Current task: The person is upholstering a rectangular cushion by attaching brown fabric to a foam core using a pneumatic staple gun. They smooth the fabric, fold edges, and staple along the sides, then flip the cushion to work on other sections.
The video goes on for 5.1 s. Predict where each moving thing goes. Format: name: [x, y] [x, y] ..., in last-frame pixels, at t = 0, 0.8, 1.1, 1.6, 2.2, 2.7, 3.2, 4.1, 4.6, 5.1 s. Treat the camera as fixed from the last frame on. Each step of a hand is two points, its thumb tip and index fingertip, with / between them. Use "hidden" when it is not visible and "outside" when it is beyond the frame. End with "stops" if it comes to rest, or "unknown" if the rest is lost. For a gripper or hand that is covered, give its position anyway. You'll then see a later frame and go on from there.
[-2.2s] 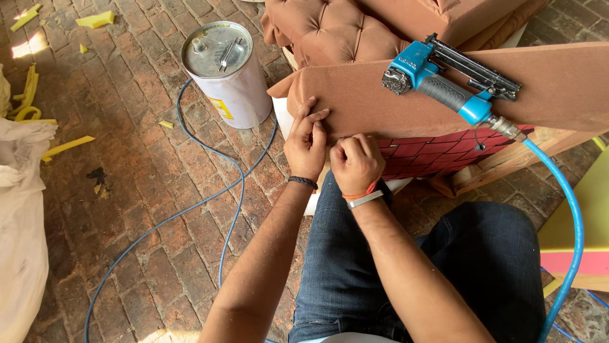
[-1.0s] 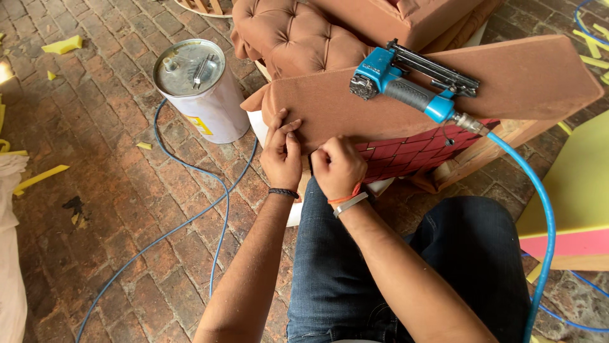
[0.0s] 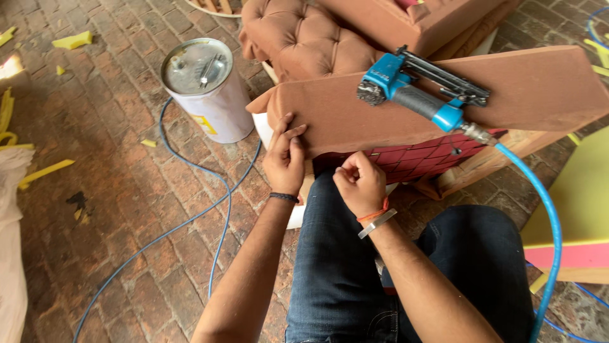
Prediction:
blue pneumatic staple gun: [406, 90] [402, 102] [386, 190] [381, 195] [426, 191] [348, 198] [352, 199] outside outside hidden
rectangular cushion with brown fabric cover: [428, 108] [431, 111] [425, 114] [425, 115] [426, 114] [428, 112] [430, 112] [396, 137] [404, 130] [410, 126]
left hand: [294, 139]/[303, 130] [324, 147]/[322, 126] [319, 150]/[321, 129] [316, 150]/[317, 129] [314, 150]/[316, 132] [312, 145]/[320, 128] [313, 145]/[321, 128] [481, 172]/[487, 110] [495, 159]/[502, 101] [454, 155]/[447, 115]
right hand: [338, 167]/[345, 172] [372, 129]/[394, 90] [372, 197]/[381, 179] [369, 202]/[375, 192] [399, 201]/[401, 198] [340, 201]/[353, 180] [342, 200]/[354, 181] outside outside [515, 62]/[516, 52]

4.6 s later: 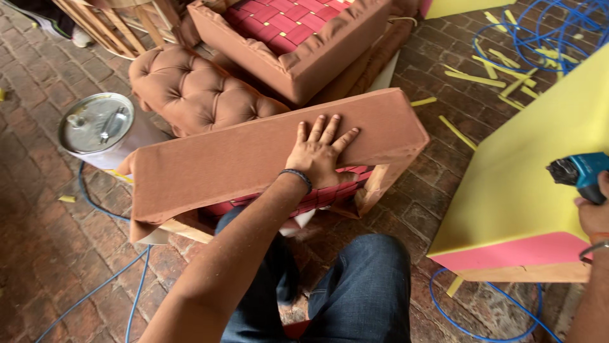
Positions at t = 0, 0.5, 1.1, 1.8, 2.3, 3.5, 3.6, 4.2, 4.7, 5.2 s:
blue pneumatic staple gun: [588, 176] hidden hidden hidden hidden hidden hidden hidden hidden [600, 185]
rectangular cushion with brown fabric cover: [276, 162] [292, 154] [296, 154] [293, 187] [276, 190] [295, 147] [295, 146] [270, 106] [286, 169] [285, 192]
left hand: [357, 180]/[356, 127] [317, 181]/[312, 144] [204, 200]/[191, 174] [158, 175]/[170, 181] [149, 190]/[167, 185] [173, 201]/[176, 191] [168, 204]/[171, 188] [181, 193]/[164, 177] [151, 229]/[146, 220] [141, 255]/[119, 254]
right hand: [571, 188]/[592, 173] [374, 88]/[376, 78] [172, 152]/[172, 139] [185, 184]/[196, 169] [200, 197]/[187, 197] [180, 235]/[195, 207] [179, 224]/[192, 211] [327, 105]/[334, 108] [383, 166]/[371, 157] [386, 189]/[375, 197]

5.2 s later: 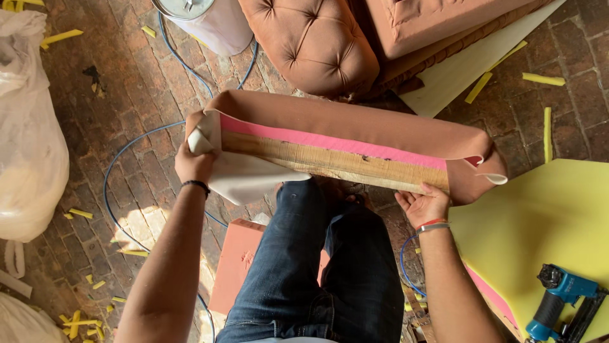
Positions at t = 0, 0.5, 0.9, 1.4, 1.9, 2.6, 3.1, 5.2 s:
rectangular cushion with brown fabric cover: [338, 145] [338, 153] [343, 163] [346, 164] [343, 165] [348, 162] [366, 165] [353, 189]
left hand: [215, 151]/[200, 142] [306, 155]/[309, 114] [303, 148]/[317, 142] [317, 156]/[320, 155] [321, 174]/[324, 167] [313, 188]/[317, 186] [367, 161]/[382, 152] [319, 200]/[345, 195]
right hand: [425, 182]/[412, 178] [380, 191]/[386, 182] [356, 175]/[365, 148] [355, 161]/[352, 162] [343, 174]/[341, 173] [344, 189]/[341, 188] [341, 188]/[338, 190] unknown

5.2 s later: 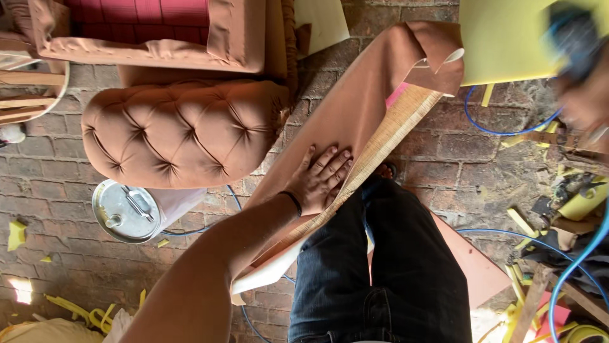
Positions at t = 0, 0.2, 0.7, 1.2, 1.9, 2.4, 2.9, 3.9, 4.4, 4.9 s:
blue pneumatic staple gun: hidden [397, 194] [366, 205] [368, 211] [364, 207] [363, 212] [359, 211] [550, 118] [543, 113] [465, 100]
rectangular cushion with brown fabric cover: [347, 152] [347, 148] [350, 146] [348, 149] [347, 151] [348, 151] [347, 152] [340, 149] [354, 139] [331, 153]
left hand: [339, 192]/[348, 163] [341, 193]/[349, 164] [344, 195]/[352, 165] [345, 203]/[351, 164] [342, 204]/[350, 167] [341, 209]/[352, 171] [343, 212]/[352, 172] [413, 109]/[406, 78] [425, 104]/[436, 99] [394, 137]/[405, 127]

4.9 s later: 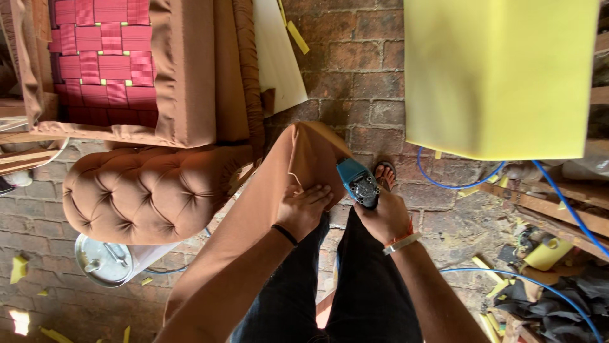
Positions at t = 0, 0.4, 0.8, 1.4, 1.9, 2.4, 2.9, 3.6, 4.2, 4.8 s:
blue pneumatic staple gun: [359, 183] [374, 203] [381, 210] [354, 212] [521, 85] [500, 77] stops
rectangular cushion with brown fabric cover: [262, 219] [256, 220] [256, 214] [258, 212] [272, 212] [257, 221] [253, 214] [262, 208] [270, 211] [274, 202]
left hand: [320, 204]/[329, 196] [314, 203]/[324, 201] [344, 169]/[342, 136] [319, 199]/[316, 159] [284, 178]/[282, 153] [310, 179]/[295, 157] [317, 164]/[300, 146] [296, 163]/[300, 161] [244, 206]/[247, 204] [248, 198]/[257, 195]
right hand: [356, 204]/[363, 195] [361, 223]/[368, 223] [381, 207]/[367, 200] [353, 209]/[343, 206] [494, 122]/[529, 78] [440, 116]/[451, 92] [332, 155]/[327, 148] [314, 179]/[306, 177] [310, 164]/[310, 169] [304, 152]/[305, 148]

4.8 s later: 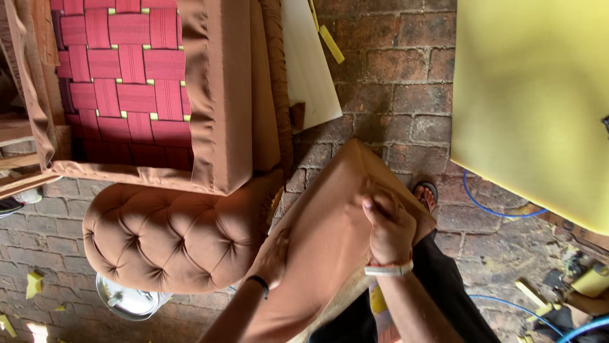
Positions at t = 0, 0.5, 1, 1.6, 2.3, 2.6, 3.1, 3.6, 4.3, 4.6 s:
rectangular cushion with brown fabric cover: [322, 248] [346, 236] [343, 248] [343, 249] [347, 236] [344, 241] [328, 244] [340, 236] [320, 250] [319, 254]
left hand: [286, 234]/[292, 227] [359, 191]/[365, 175] [390, 214]/[377, 211] [399, 209]/[382, 209] [370, 200]/[370, 186] [370, 202]/[365, 201] [305, 212]/[306, 207] [376, 182]/[366, 153] [406, 241]/[400, 208] [408, 243]/[414, 215]
right hand: [366, 202]/[367, 197] [380, 212]/[383, 205] [398, 234]/[397, 226] [386, 224]/[379, 232] [388, 232]/[386, 244] [385, 230]/[385, 243] [400, 226]/[397, 238] [405, 227]/[399, 238] [416, 225]/[414, 234] [431, 221]/[428, 225]

